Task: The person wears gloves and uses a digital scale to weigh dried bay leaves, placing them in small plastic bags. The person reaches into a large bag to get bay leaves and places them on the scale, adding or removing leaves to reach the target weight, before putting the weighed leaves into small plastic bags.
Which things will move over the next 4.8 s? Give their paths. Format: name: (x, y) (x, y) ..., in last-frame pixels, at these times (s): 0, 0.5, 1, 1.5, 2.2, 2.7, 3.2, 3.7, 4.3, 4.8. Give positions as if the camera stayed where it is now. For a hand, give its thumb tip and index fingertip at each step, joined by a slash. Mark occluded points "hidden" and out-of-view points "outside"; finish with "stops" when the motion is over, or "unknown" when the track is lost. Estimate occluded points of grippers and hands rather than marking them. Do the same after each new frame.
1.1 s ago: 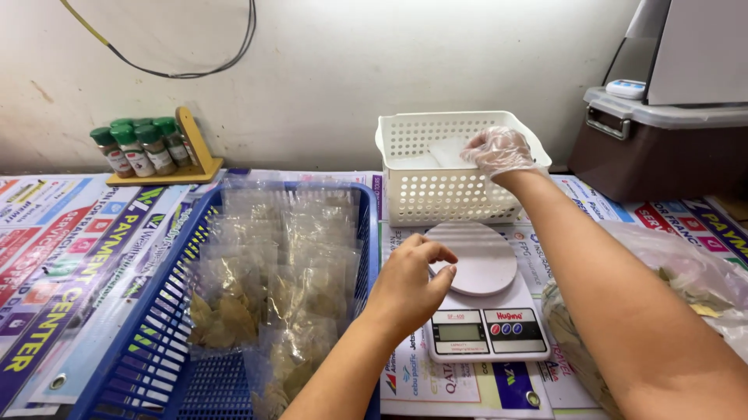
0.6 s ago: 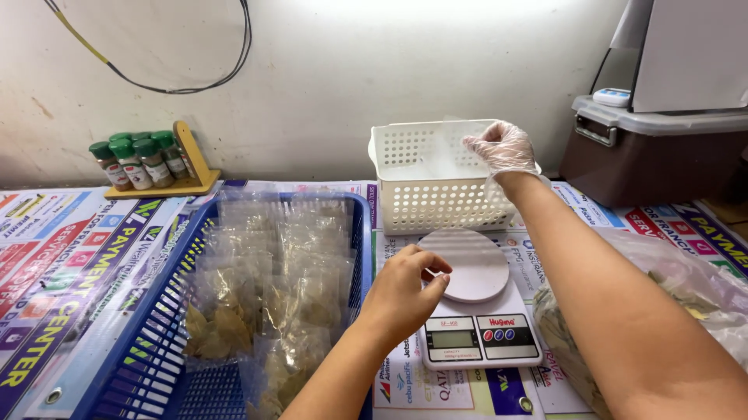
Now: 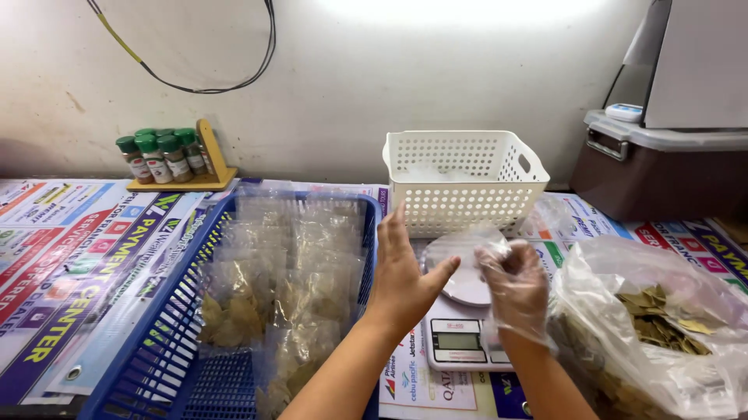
small clear plastic bag: (460, 249) (468, 266) (468, 271) (471, 272) (461, 272) (462, 265) (466, 258) (486, 243) (472, 256) (473, 256)
left hand: (456, 265)/(403, 204) (482, 311)/(481, 294) (481, 315)/(476, 297) (471, 301)/(473, 298) (466, 307)/(471, 298) (468, 312)/(467, 297) (461, 287)/(459, 266) (456, 231)/(468, 210) (476, 277)/(454, 188) (478, 313)/(477, 212)
right hand: (478, 249)/(494, 256) (476, 286)/(480, 291) (477, 288)/(480, 297) (476, 302)/(477, 299) (461, 312)/(471, 299) (455, 311)/(463, 294) (462, 309)/(470, 293) (507, 241)/(511, 243) (485, 229)/(483, 222) (467, 252)/(464, 237)

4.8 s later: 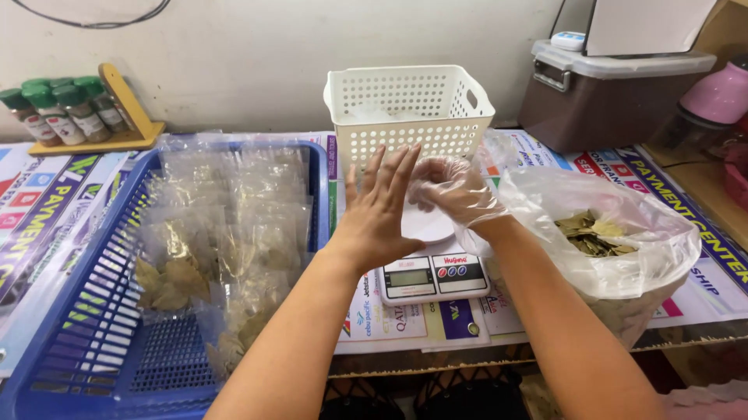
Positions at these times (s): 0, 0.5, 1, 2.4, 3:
small clear plastic bag: (416, 194) (417, 192) (418, 210) (420, 212) (427, 208)
left hand: (423, 249)/(417, 146) (422, 242)/(403, 145) (420, 254)/(418, 158) (434, 265)/(435, 179) (423, 252)/(422, 186)
right hand: (411, 191)/(408, 176) (431, 182)/(437, 170) (430, 206)/(416, 195) (438, 239)/(414, 217) (525, 202)/(517, 177)

